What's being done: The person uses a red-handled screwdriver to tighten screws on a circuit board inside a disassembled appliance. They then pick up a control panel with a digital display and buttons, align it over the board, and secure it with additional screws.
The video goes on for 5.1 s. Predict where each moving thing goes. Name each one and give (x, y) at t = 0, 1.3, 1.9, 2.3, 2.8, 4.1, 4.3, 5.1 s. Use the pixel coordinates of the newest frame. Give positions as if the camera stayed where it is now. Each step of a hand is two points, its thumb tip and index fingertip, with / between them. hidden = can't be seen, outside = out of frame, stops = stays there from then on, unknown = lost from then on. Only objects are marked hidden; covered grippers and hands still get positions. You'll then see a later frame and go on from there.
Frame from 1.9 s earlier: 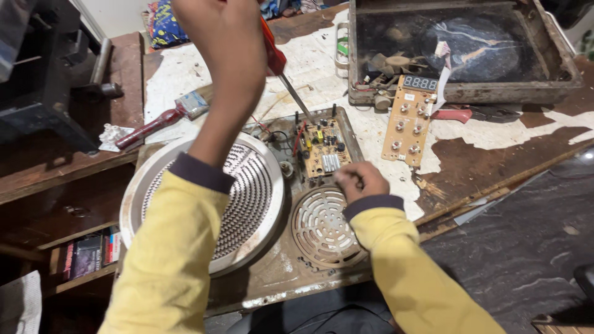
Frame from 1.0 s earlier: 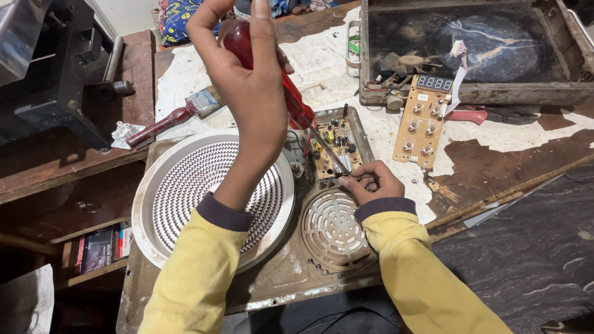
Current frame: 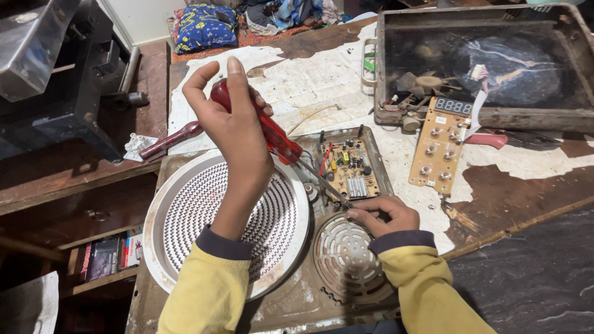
red-handled screwdriver: (277, 141) (277, 142) (281, 143) (282, 143) (285, 143) (294, 147) (294, 147) (299, 149)
left hand: (235, 63)/(221, 65) (221, 73)/(215, 77) (229, 74)/(218, 76) (236, 73)/(219, 74) (243, 71)/(218, 69) (249, 74)/(226, 69) (249, 76)/(227, 71) (252, 78)/(229, 72)
right hand: (353, 212)/(358, 205) (367, 200)/(366, 203) (363, 201)/(365, 201) (348, 212)/(362, 200) (349, 216)/(357, 197) (382, 212)/(368, 200) (381, 211)/(371, 203) (381, 209)/(377, 204)

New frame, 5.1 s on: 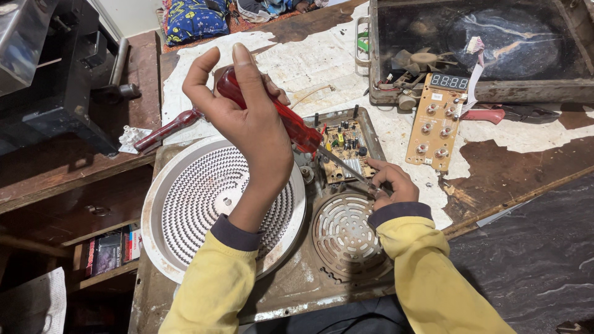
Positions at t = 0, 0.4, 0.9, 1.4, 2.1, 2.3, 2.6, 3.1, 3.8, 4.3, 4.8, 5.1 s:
red-handled screwdriver: (294, 128) (293, 124) (297, 131) (304, 135) (308, 126) (314, 130) (319, 130) (320, 117) (317, 99) (319, 88) (313, 90) (319, 88)
left hand: (243, 55)/(219, 50) (240, 54)/(220, 50) (256, 58)/(232, 51) (270, 62)/(246, 53) (274, 54)/(246, 47) (286, 55)/(258, 49) (297, 57)/(268, 50) (291, 47)/(267, 41) (293, 24)/(276, 19) (331, 51)/(315, 37) (330, 57)/(306, 42) (333, 58)/(310, 38)
right hand: (380, 191)/(376, 186) (377, 190)/(378, 181) (374, 196)/(366, 195) (374, 200)/(365, 200) (353, 194)/(358, 186) (351, 191)/(358, 186) (350, 193)/(358, 188) (368, 179)/(374, 177) (368, 187)/(374, 184) (360, 203)/(369, 203) (361, 219)/(375, 205) (364, 217)/(376, 200)

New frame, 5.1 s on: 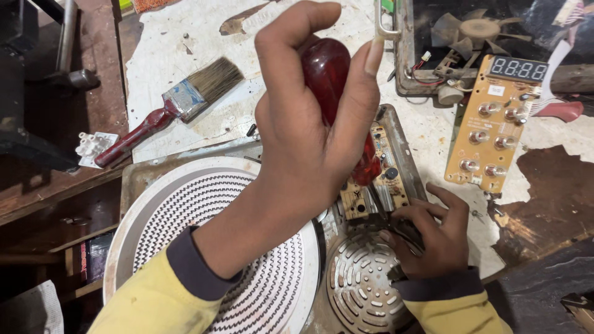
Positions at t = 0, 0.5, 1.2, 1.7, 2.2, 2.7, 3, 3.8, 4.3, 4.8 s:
red-handled screwdriver: (340, 116) (389, 140) (408, 103) (464, 75) (450, 86) (391, 133) (367, 125) (388, 125) (416, 94) (331, 94)
left hand: (365, 67)/(325, 32) (441, 90)/(378, 33) outside (517, 50)/outside (501, 57)/outside (402, 35)/(357, 15) (358, 31)/(317, 16) (408, 39)/(362, 4) (446, 8)/(433, 34) (308, 39)/outside
right hand: (384, 231)/(400, 214) (379, 211)/(389, 207) (414, 175)/(422, 167) (412, 175)/(404, 163) (415, 190)/(396, 164) (417, 193)/(395, 166) (422, 192)/(406, 163) (417, 193)/(402, 162) (417, 195)/(399, 165) (421, 192)/(400, 161)

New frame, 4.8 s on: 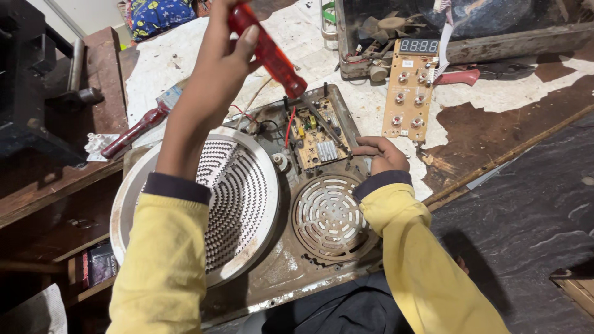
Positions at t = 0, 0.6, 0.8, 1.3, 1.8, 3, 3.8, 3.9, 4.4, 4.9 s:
red-handled screwdriver: (282, 71) (271, 87) (269, 93) (265, 101) (258, 98) (253, 97) (254, 95) (255, 96) (257, 99) (204, 88)
left hand: (258, 30)/outside (246, 49)/(214, 31) (243, 56)/(213, 40) (233, 71)/(206, 62) (221, 70)/(194, 62) (215, 69)/(187, 62) (216, 69)/(186, 59) (216, 69)/(186, 60) (217, 73)/(188, 62) (131, 6)/(132, 1)
right hand: (379, 161)/(359, 138) (357, 156)/(353, 145) (363, 159)/(359, 146) (367, 161)/(368, 148) (371, 154)/(369, 150) (371, 164)/(363, 147) (364, 147)/(364, 147) (367, 144)/(364, 149) (370, 164)/(362, 150) (354, 165)/(355, 142)

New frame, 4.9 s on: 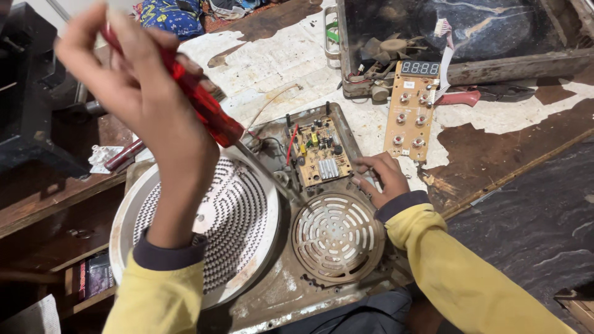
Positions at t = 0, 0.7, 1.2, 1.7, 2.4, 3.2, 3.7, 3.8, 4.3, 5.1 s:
red-handled screwdriver: (206, 109) hidden hidden hidden hidden hidden hidden hidden hidden (365, 170)
left hand: (138, 33)/(140, 27) (338, 168)/(342, 139) (332, 175)/(351, 131) (333, 166)/(347, 130) (322, 182)/(344, 145) (306, 184)/(323, 149) (333, 190)/(347, 155) (344, 192)/(357, 161) (351, 185)/(350, 152) (348, 187)/(349, 159)
right hand: (355, 182)/(356, 159) (361, 174)/(354, 161) (351, 171)/(348, 163) (355, 175)/(351, 156) (370, 191)/(361, 182) (376, 195)/(346, 173) (374, 191)/(354, 170) (373, 191)/(360, 171) (387, 188)/(375, 173) (437, 181)/(436, 166)

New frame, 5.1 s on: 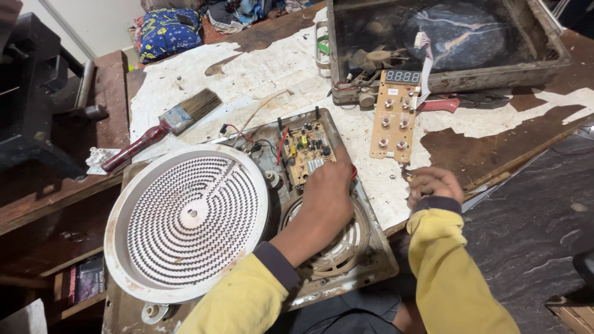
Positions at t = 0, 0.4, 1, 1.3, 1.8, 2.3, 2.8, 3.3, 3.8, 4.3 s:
red-handled screwdriver: (353, 172) (368, 162) (324, 148) (323, 149) (345, 131) (373, 109) (376, 99) (299, 133) (261, 175) (289, 146)
control panel board with digital display: (395, 115) (395, 115) (395, 115) (395, 115) (390, 122) (414, 111) (409, 112) (342, 146) (292, 202) (305, 207)
left hand: (337, 188)/(338, 161) (354, 177)/(354, 151) (384, 136)/(389, 111) (375, 137)/(389, 105) (373, 119)/(374, 96) (395, 110)/(392, 55) (400, 79)/(380, 32) (318, 94)/(285, 43) (282, 149)/(269, 114) (300, 167)/(284, 133)
right hand: (423, 185)/(422, 170) (435, 155)/(434, 146) (395, 155)/(416, 132) (391, 154)/(411, 132) (395, 159)/(397, 142) (410, 161)/(412, 146) (416, 163)/(412, 155) (422, 142)/(426, 143) (339, 163)/(334, 160) (330, 185)/(321, 167)

